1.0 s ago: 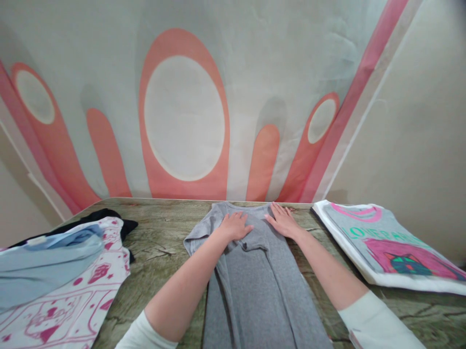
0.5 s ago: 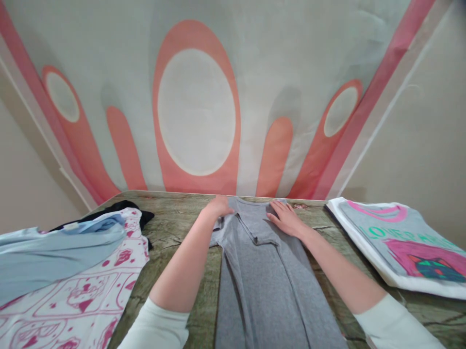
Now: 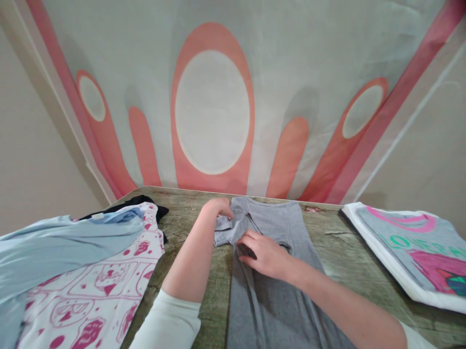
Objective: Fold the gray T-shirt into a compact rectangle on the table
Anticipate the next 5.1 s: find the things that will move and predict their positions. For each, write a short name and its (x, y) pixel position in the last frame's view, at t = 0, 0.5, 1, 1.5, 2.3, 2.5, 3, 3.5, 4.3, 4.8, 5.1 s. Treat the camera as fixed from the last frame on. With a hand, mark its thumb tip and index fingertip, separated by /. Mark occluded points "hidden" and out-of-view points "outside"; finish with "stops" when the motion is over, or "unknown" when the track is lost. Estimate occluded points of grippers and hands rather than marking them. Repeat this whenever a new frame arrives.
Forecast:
gray T-shirt: (275, 271) (274, 268) (274, 265) (272, 264) (273, 263) (273, 263) (273, 263) (272, 263) (274, 261) stops
left hand: (230, 220)/(227, 217) (248, 210)/(249, 206) (239, 195)/(242, 194) (243, 204)/(243, 199) (247, 206)/(245, 198) (246, 208)/(242, 197) (244, 205)/(242, 196) (246, 204)/(250, 201) (242, 196)/(242, 196) (247, 200)/(252, 199) (253, 206)/(255, 203)
right hand: (242, 260)/(237, 248) (240, 242)/(245, 220) (263, 216)/(261, 216) (273, 229)/(279, 233) (275, 223)/(277, 222) (274, 223)/(276, 218) (282, 212)/(281, 206) (281, 215)/(277, 212) (281, 207)/(279, 207) (281, 211)/(281, 215) (277, 219)/(280, 221)

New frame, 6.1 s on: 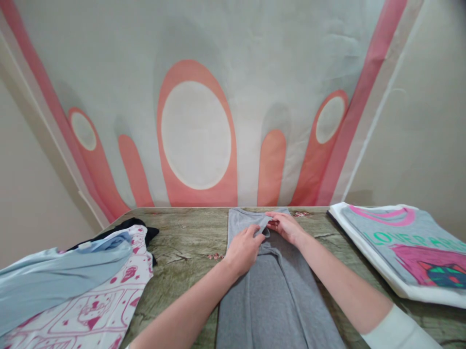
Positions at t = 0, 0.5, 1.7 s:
left hand: (257, 244)/(266, 242) (253, 242)/(255, 238) (256, 249)/(265, 245)

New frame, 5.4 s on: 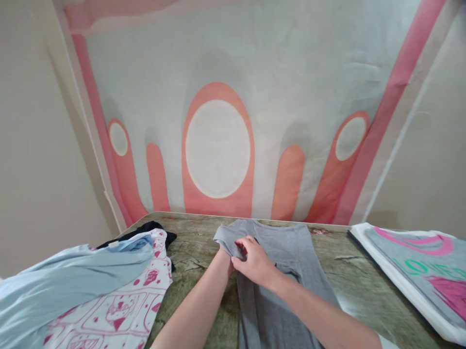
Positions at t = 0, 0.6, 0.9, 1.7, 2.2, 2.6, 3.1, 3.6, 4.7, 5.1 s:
gray T-shirt: (282, 293) (288, 293) (287, 293) (287, 293) (289, 296) (287, 293) (287, 292) (286, 288) (289, 296) (292, 300)
right hand: (234, 260)/(234, 245) (289, 256)/(289, 259) (285, 244)/(291, 247) (292, 245)/(298, 248) (296, 240)/(296, 235) (294, 240)/(294, 236) (285, 247)/(281, 239) (289, 241)/(285, 234) (301, 241)/(298, 237) (301, 246)/(297, 243)

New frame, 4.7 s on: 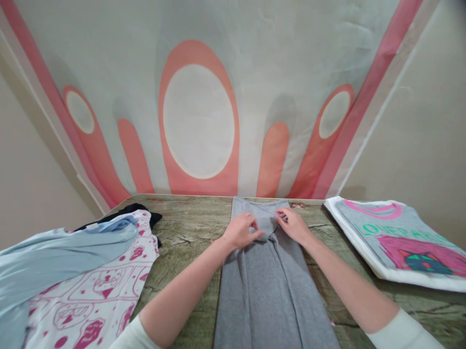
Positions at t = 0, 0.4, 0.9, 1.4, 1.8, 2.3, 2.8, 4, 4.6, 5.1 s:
gray T-shirt: (264, 260) (266, 263) (266, 263) (266, 262) (267, 270) (271, 283) stops
left hand: (261, 231)/(256, 227) (261, 240)/(262, 239) (260, 233)/(265, 230) (264, 243)/(264, 239) (238, 230)/(244, 229) (235, 262)/(239, 246) (236, 265)/(241, 248) (237, 267)/(242, 249) (238, 267)/(241, 248) (253, 295)/(254, 273)
right hand: (278, 215)/(276, 212) (278, 220)/(275, 217) (278, 220)/(275, 217) (277, 221)/(277, 217) (280, 220)/(279, 216) (253, 253)/(246, 253) (259, 254)/(252, 251) (255, 279)/(251, 281) (256, 299)/(253, 303) (266, 255)/(258, 239)

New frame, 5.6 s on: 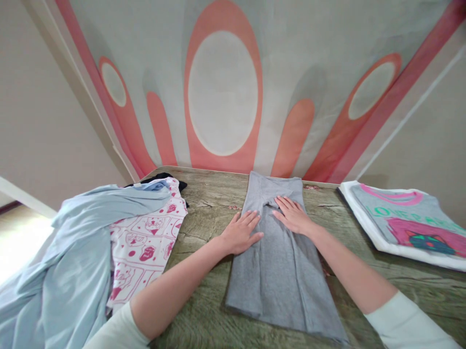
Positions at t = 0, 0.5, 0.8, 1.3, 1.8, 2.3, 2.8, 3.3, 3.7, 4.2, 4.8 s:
left hand: (262, 235)/(262, 218) (254, 240)/(259, 226) (246, 217)/(252, 212) (248, 217)/(252, 207) (248, 217)/(251, 205) (248, 217)/(252, 207) (251, 223)/(259, 217) (247, 220)/(255, 214) stops
right hand: (275, 212)/(275, 199) (274, 205)/(276, 194) (266, 223)/(262, 216) (256, 240)/(252, 240) (261, 242)/(253, 244) (273, 225)/(258, 223) (273, 225)/(257, 222) (272, 229)/(258, 231) (267, 243)/(256, 248) (261, 267)/(252, 273) (267, 308)/(249, 299)

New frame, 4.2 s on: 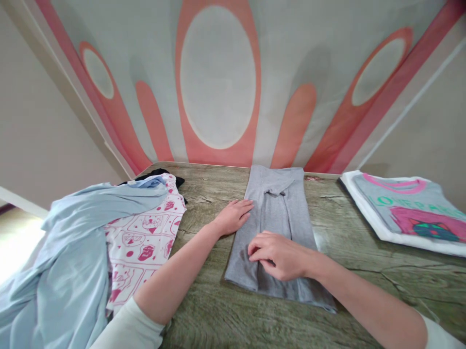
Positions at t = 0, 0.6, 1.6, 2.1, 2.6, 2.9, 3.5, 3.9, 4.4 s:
left hand: (249, 215)/(257, 207) (251, 215)/(257, 208) (271, 241)/(272, 221) (282, 267)/(278, 237) (263, 202)/(259, 190) (264, 186)/(262, 179) (254, 177)/(253, 171) (262, 190)/(263, 181) (275, 206)/(279, 195)
right hand: (264, 263)/(255, 269) (272, 304)/(253, 296) (295, 286)/(285, 253) (308, 307)/(293, 264) (293, 205)/(290, 193) (279, 195)/(279, 185) (281, 195)/(280, 185) (283, 193)/(284, 184) (286, 193)/(287, 184)

